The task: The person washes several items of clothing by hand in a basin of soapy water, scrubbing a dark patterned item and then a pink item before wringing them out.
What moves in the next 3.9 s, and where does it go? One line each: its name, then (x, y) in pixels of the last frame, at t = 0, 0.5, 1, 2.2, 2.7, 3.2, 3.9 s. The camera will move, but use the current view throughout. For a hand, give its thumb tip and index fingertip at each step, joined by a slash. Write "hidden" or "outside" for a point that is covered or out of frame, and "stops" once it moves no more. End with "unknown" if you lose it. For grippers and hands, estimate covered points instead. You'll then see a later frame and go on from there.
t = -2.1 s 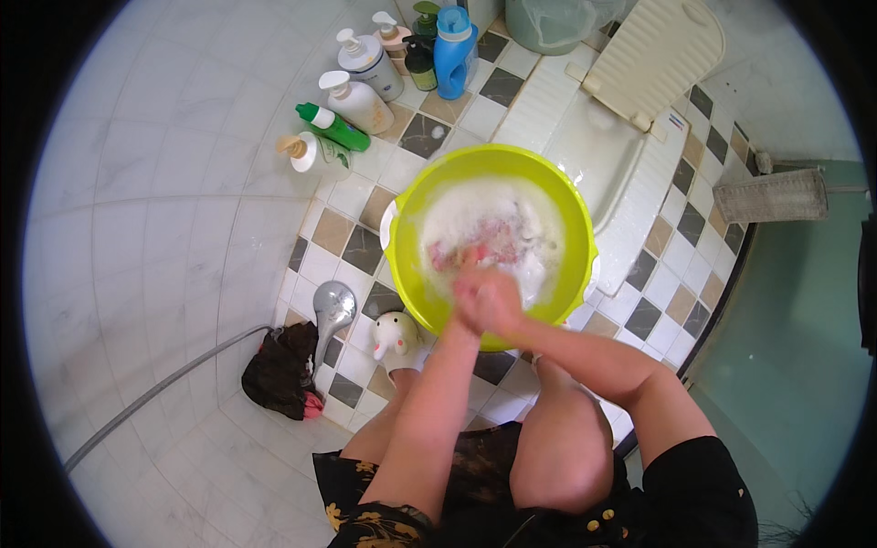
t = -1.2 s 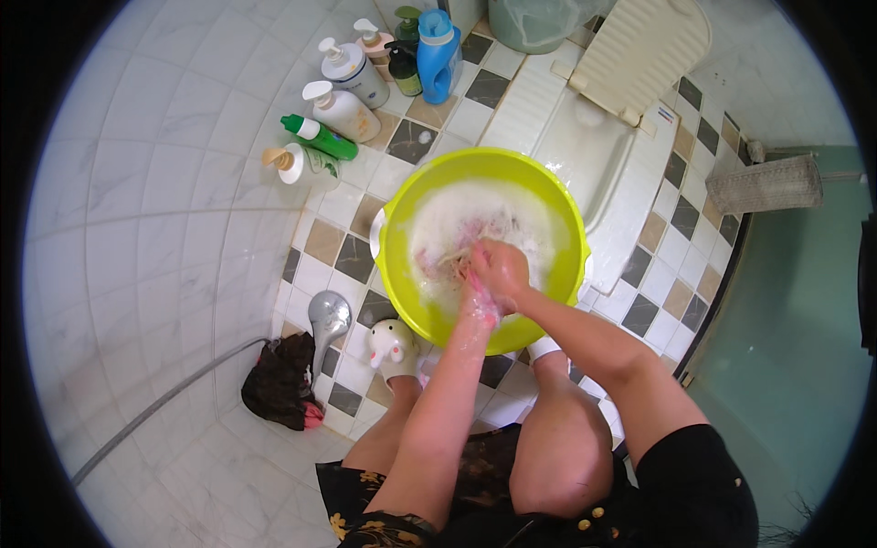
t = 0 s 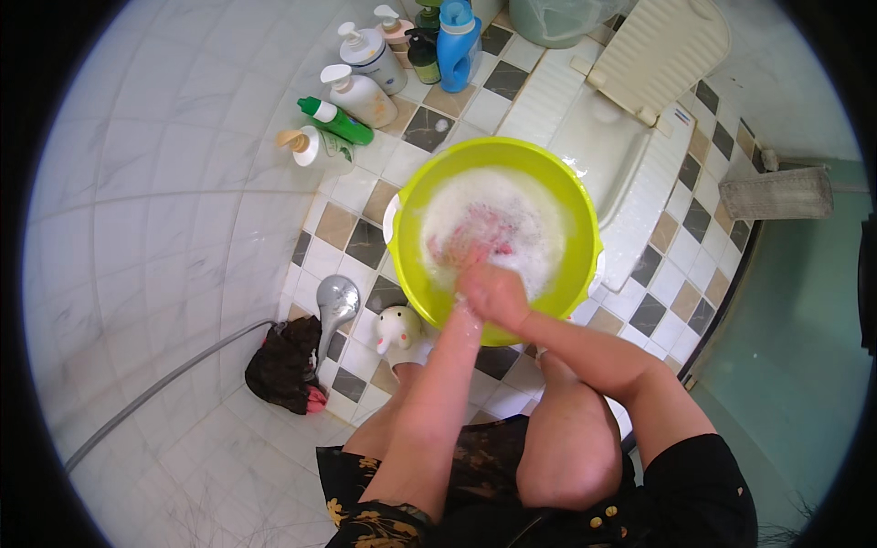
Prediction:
pink garment: (476, 247) (481, 260) (473, 248) (503, 265) (491, 251) (503, 266) (491, 267)
right hand: (474, 276)/(474, 274) (469, 305)/(470, 297) (475, 283)/(479, 277) (517, 236)/(523, 240) (466, 289)/(469, 286) (517, 239)/(522, 244) (495, 265)/(500, 266)

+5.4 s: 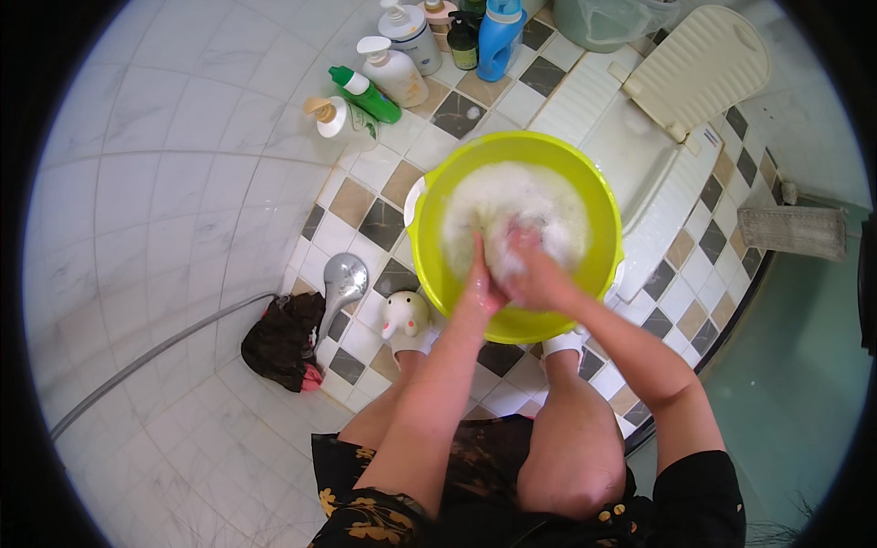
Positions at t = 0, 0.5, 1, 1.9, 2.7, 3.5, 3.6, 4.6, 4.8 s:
pink garment: (518, 247) (503, 256) (513, 224) (530, 221) (584, 181) (486, 253) (484, 245) (475, 249) (499, 264)
left hand: (492, 233)/(525, 237) (503, 231)/(508, 235) (476, 228)/(475, 235) (526, 243)/(534, 230) (463, 228)/(461, 216) (482, 230)/(495, 226) (486, 231)/(497, 225) (491, 240)/(490, 223) (498, 239)/(504, 229)
right hand: (510, 276)/(509, 252) (503, 265)/(507, 263) (532, 223)/(534, 218) (531, 241)/(530, 185) (675, 140)/(684, 114) (466, 318)/(475, 311) (470, 300)/(478, 298) (469, 310)/(472, 304) (497, 249)/(503, 251)

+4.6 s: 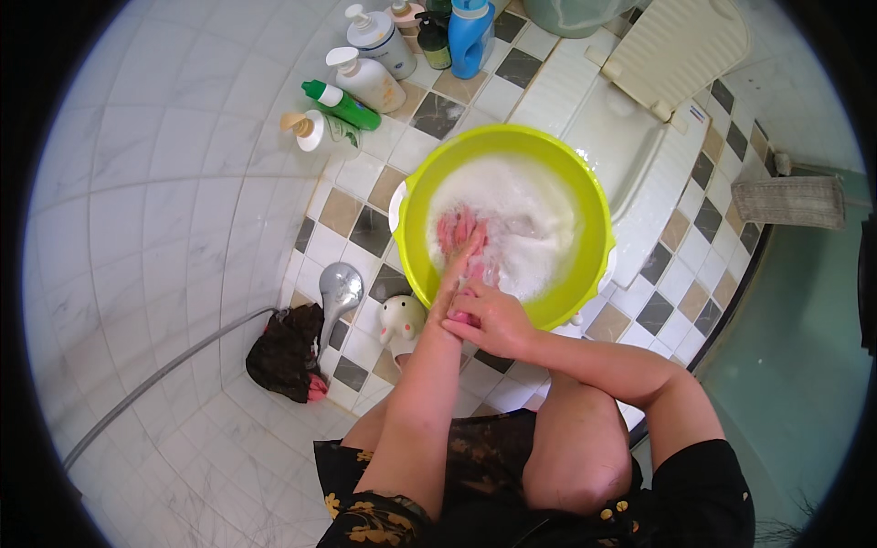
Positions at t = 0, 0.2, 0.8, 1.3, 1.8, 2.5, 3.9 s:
pink garment: (469, 247) (494, 260) (480, 238) (470, 238) (494, 245) (487, 251) (470, 239)
left hand: (485, 236)/(483, 219) (493, 235)/(498, 225) (474, 231)/(499, 236) (480, 233)/(484, 220) (478, 241)/(496, 247) (486, 234)/(487, 220) (474, 243)/(499, 243)
right hand: (465, 309)/(469, 302) (490, 245)/(497, 246) (511, 243)/(515, 240) (480, 273)/(486, 263) (511, 250)/(514, 243) (487, 250)/(494, 244) (480, 280)/(487, 279)

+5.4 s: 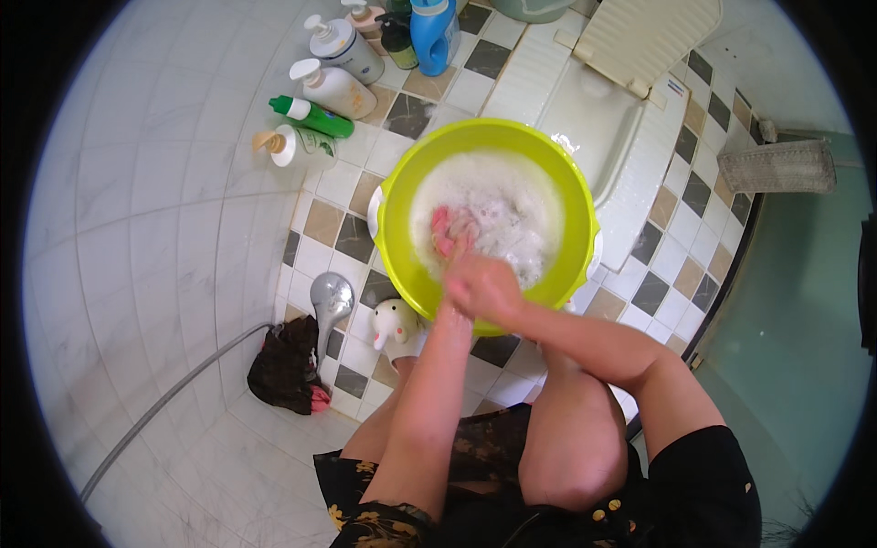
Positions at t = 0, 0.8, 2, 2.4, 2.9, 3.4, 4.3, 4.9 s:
pink garment: (454, 236) (459, 241) (449, 240) (486, 243) (497, 252) (504, 240) (496, 231) (471, 247)
left hand: (476, 236)/(455, 220) (480, 246)/(485, 236) (465, 244)/(470, 229) (474, 246)/(487, 256) (512, 244)/(516, 243) (486, 239)/(504, 243) (471, 236)/(466, 231) (473, 239)/(478, 226)
right hand: (462, 271)/(466, 269) (473, 263)/(478, 259) (464, 278)/(466, 274) (510, 227)/(517, 230) (517, 233)/(522, 231) (500, 229)/(496, 207) (504, 202)/(513, 212) (471, 261)/(482, 264)

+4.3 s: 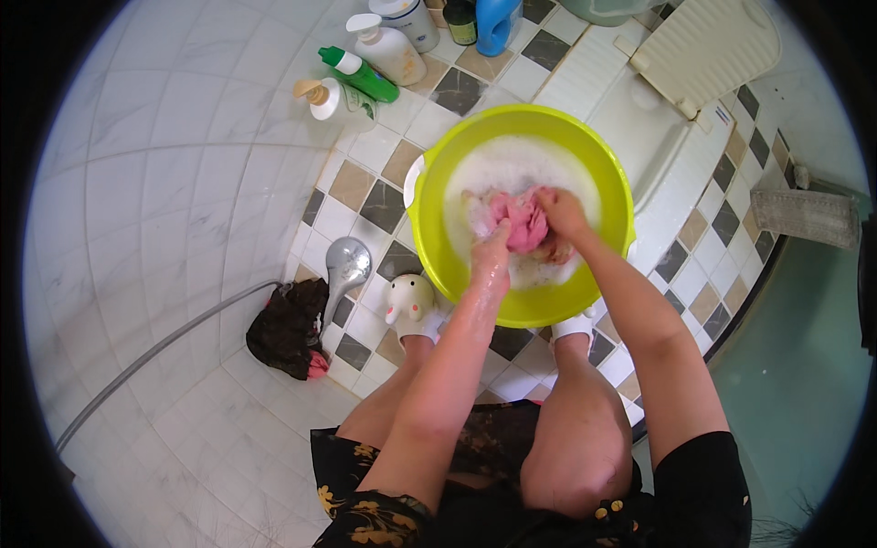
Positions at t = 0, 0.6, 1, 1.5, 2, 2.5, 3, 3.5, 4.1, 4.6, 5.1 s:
pink garment: (521, 222) (496, 234) (519, 240) (481, 253) (508, 242) (499, 253) (501, 248) (489, 249) (554, 213) (496, 210) (490, 228)
left hand: (496, 223)/(490, 217) (499, 226)/(505, 214) (500, 219)/(499, 213) (475, 219)/(484, 213) (499, 218)/(497, 208) (490, 209)/(500, 205) (491, 211)/(499, 207) (486, 219)/(498, 223) (541, 251)/(528, 246) (489, 209)/(514, 216) (496, 221)/(515, 212)
right hand: (533, 194)/(540, 206) (496, 248)/(505, 253) (520, 203)/(526, 211) (468, 292)/(479, 287) (508, 213)/(514, 217) (480, 288)/(486, 285) (502, 223)/(510, 228) (470, 279)/(476, 270) (559, 168)/(537, 171) (506, 221)/(503, 215) (484, 232)/(488, 235)

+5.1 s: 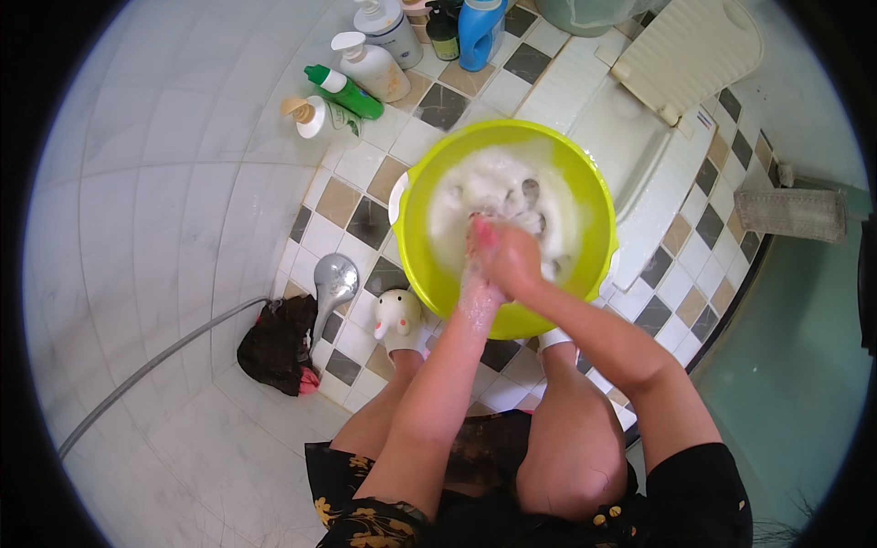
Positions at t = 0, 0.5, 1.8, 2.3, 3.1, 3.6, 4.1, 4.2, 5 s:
pink garment: (486, 240) (496, 240) (507, 245) (480, 245) (514, 253) (495, 260) (500, 238) (473, 243) (486, 249)
left hand: (492, 233)/(510, 225) (473, 235)/(492, 241) (492, 221)/(498, 223) (486, 220)/(502, 221) (509, 223)/(520, 222) (478, 214)/(504, 214) (481, 218)/(502, 228) (458, 216)/(485, 218) (476, 223)/(498, 221)
right hand: (481, 244)/(484, 247) (523, 216)/(528, 214) (521, 204)/(527, 210) (475, 253)/(482, 255) (517, 210)/(520, 219) (464, 286)/(472, 287) (510, 232)/(514, 232) (467, 265)/(471, 265) (467, 273)/(474, 274)

